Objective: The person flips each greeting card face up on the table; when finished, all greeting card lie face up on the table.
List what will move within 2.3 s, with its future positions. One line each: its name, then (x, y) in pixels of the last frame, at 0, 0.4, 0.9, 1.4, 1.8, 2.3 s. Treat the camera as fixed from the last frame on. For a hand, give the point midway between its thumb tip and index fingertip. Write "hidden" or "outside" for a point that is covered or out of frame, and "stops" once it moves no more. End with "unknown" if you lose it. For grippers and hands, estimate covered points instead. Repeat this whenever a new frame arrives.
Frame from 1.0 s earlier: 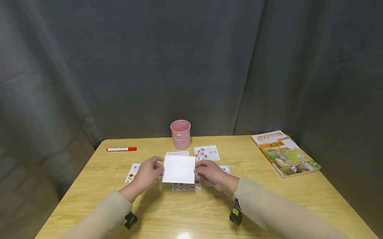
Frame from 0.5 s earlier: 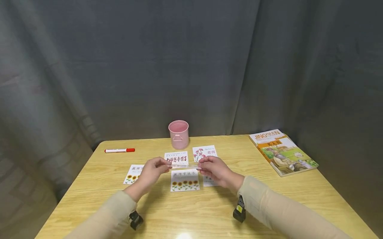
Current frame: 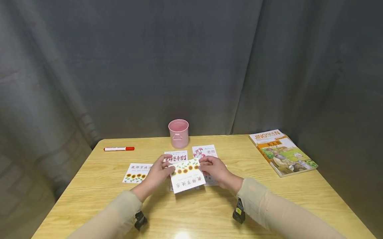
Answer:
sunflower greeting card: (187, 175) (187, 193) (183, 164) (179, 175) (173, 181) (170, 200)
left hand: (177, 166) (186, 173) (168, 163) (166, 170) (161, 178) (158, 193)
right hand: (200, 167) (194, 175) (200, 171) (196, 174) (190, 180) (187, 194)

